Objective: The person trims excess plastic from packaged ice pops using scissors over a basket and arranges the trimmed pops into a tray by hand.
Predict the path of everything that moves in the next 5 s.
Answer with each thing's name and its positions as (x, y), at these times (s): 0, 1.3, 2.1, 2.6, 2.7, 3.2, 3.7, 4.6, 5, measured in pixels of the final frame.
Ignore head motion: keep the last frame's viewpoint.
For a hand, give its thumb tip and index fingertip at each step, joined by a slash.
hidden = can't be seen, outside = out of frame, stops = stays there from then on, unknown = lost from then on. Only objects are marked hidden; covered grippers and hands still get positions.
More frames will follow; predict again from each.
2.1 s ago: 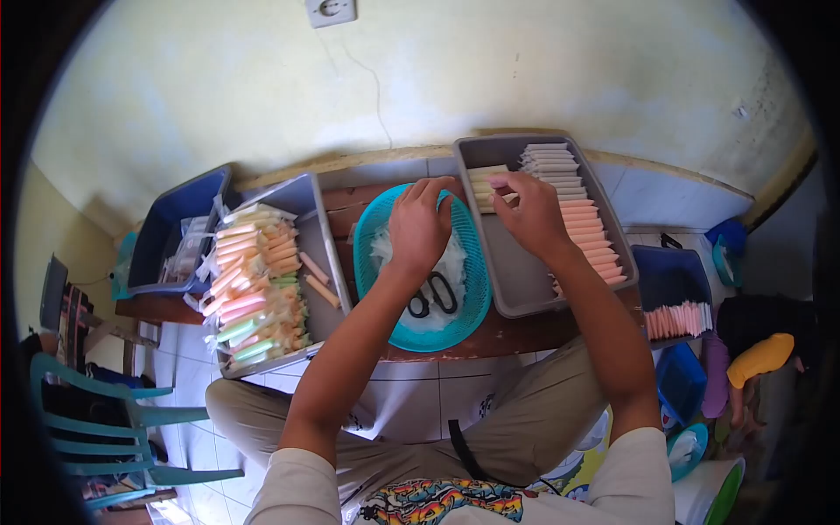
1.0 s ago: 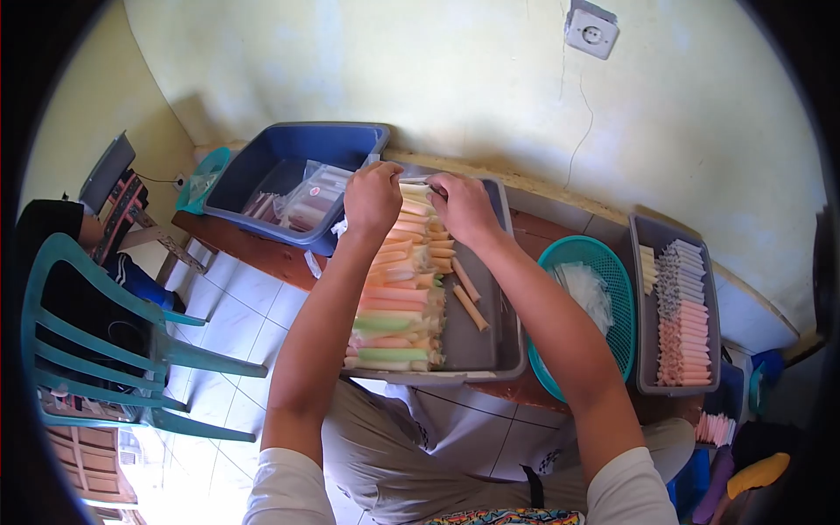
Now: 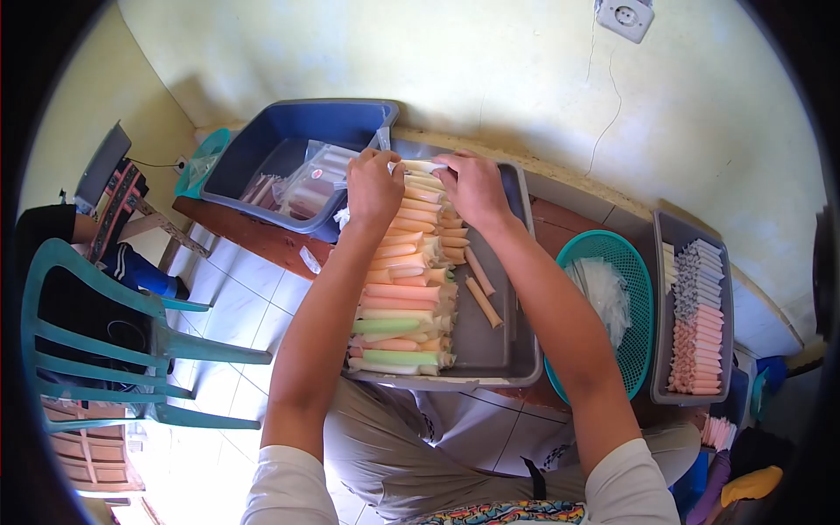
black-handled scissors: (575, 334) (575, 334) (575, 334) (582, 319) (581, 318) (586, 318) (603, 328) stops
white ice pop: (417, 165) (576, 256) (588, 278) (591, 279) (591, 278) (586, 277) (560, 255) (582, 286) (579, 285)
left hand: (397, 164)/(393, 157) (573, 253)/(563, 224) (585, 297)/(587, 265) (583, 294)/(598, 268) (582, 291)/(597, 266) (575, 289)/(595, 269) (549, 266)/(566, 244) (563, 295)/(588, 283) (558, 294)/(584, 284)
right hand: (436, 173)/(435, 163) (577, 300)/(590, 275) (598, 342)/(603, 313) (582, 354)/(600, 324) (579, 356)/(598, 321) (586, 357)/(602, 318) (601, 385)/(615, 328) (595, 369)/(612, 311) (591, 372)/(608, 314)

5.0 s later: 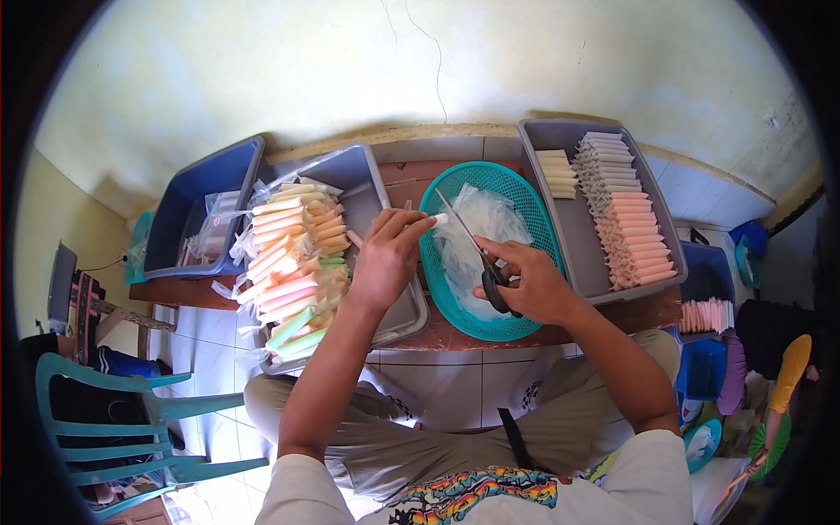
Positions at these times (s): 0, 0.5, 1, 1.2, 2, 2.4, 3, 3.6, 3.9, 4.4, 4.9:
black-handled scissors: (482, 253) (480, 257) (485, 255) (488, 245) (483, 255) (484, 252) (493, 273) stops
white ice pop: (433, 222) (431, 223) (430, 223) (432, 222) (438, 223) (443, 224) (543, 166) (574, 155) (567, 150) (558, 161) (555, 163)
left hand: (415, 238)/(431, 219) (410, 238)/(427, 220) (411, 237)/(424, 218) (412, 238)/(428, 217) (419, 241)/(436, 215) (425, 237)/(444, 208) (545, 177)/(532, 133) (561, 153)/(554, 135) (553, 148)/(551, 138) (541, 165)/(545, 160) (544, 176)/(541, 168)
right hand: (474, 298)/(475, 237) (473, 299)/(473, 243) (474, 292)/(481, 237) (478, 289)/(488, 234) (491, 283)/(491, 240) (487, 288)/(492, 244) (552, 203)/(558, 183) (586, 166)/(586, 161) (581, 155)/(579, 150) (569, 161)/(563, 164) (563, 164)/(558, 168)

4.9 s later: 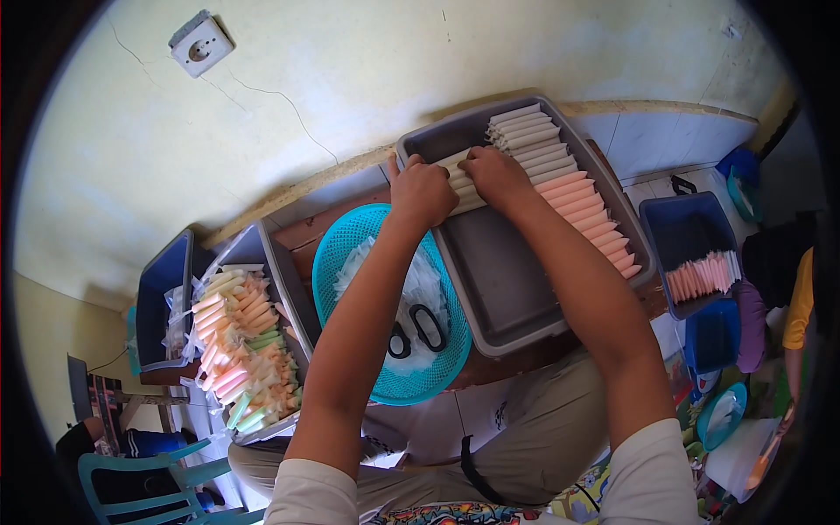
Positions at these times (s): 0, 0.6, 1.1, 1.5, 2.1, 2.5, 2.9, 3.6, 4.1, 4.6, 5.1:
right hand: (468, 167)/(467, 172) (470, 168)/(468, 171) (473, 174)/(470, 176) (473, 168)/(470, 170) (493, 169)/(477, 153) (476, 201)/(459, 183) (402, 267)/(381, 246) (246, 337)/(232, 318) (217, 280)/(218, 271) (225, 282)/(222, 276) (211, 284)/(205, 275)

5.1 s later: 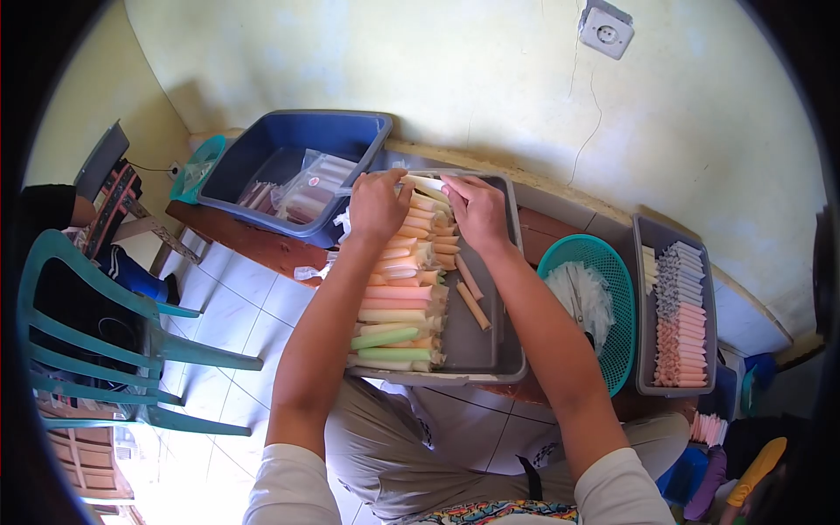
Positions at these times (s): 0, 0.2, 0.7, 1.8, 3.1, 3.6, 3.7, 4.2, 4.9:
white ice pop: (425, 182) (431, 179) (510, 239) (604, 301) (579, 309) (578, 302) (577, 300) (576, 305) (574, 298)
left hand: (408, 182)/(402, 174) (410, 184)/(404, 171) (498, 225)/(497, 207) (582, 309)/(600, 285) (560, 321)/(579, 304) unknown
right hand: (445, 189)/(444, 177) (455, 187)/(453, 172) (507, 269)/(515, 229) (611, 309)/(609, 287) (613, 295)/(602, 298) (593, 323)/(600, 304) (578, 342)/(594, 315) (565, 351)/(584, 326) (583, 362)/(597, 319)

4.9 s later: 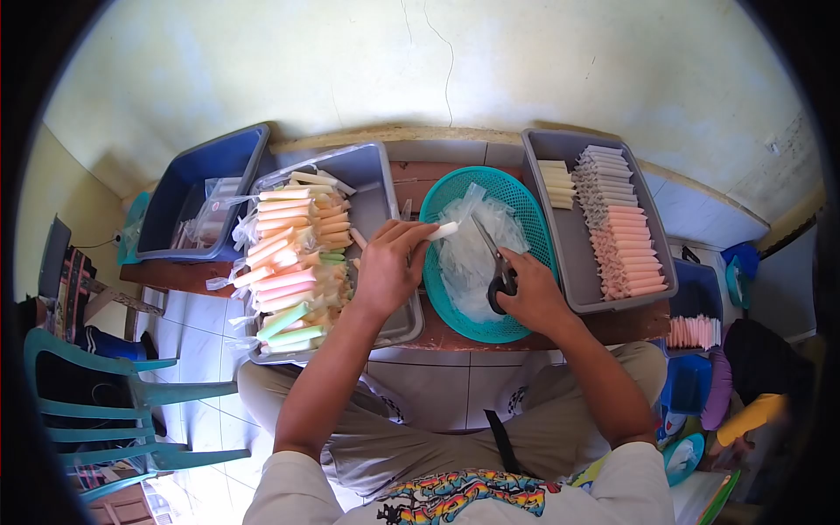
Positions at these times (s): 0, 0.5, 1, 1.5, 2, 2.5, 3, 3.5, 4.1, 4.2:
black-handled scissors: (497, 260) (498, 267) (490, 266) (490, 269) (489, 271) (490, 274) (489, 275) (484, 272) (486, 272) (491, 269)
left hand: (426, 245)/(435, 226) (413, 234)/(420, 218) (420, 241)/(436, 224) (424, 242)/(439, 227) (420, 242)/(434, 229) (420, 245)/(434, 230) (420, 240)/(432, 228) (416, 240)/(430, 227) stops
right hand: (498, 296)/(502, 247) (488, 315)/(498, 252) (480, 312)/(486, 251) (484, 313)/(485, 253) (482, 314)/(484, 256) (483, 314)/(482, 258) (481, 313)/(482, 260) (480, 308)/(476, 257) (482, 308)/(478, 257) (484, 302)/(483, 253)

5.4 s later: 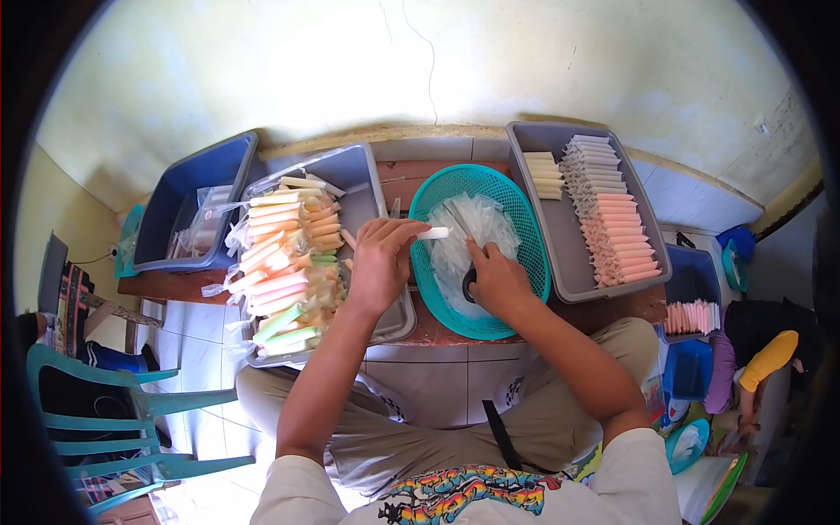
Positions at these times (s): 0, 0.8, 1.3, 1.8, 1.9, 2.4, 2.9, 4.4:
white ice pop: (432, 234) (480, 233) (569, 207) (579, 167) (573, 155) (553, 139) (550, 146) (534, 153)
left hand: (409, 237)/(423, 227) (439, 241)/(452, 227) (536, 218)/(530, 187) (558, 165)/(546, 155) (551, 157)/(537, 145) (528, 148)/(531, 135) (528, 160)/(523, 159) (401, 211)/(402, 198)
right hand: (475, 288)/(473, 240) (476, 252)/(482, 229) (549, 213)/(548, 194) (567, 184)/(568, 169) (565, 170)/(565, 160) (551, 140)/(545, 142) (546, 147)/(543, 148) (436, 207)/(432, 186)

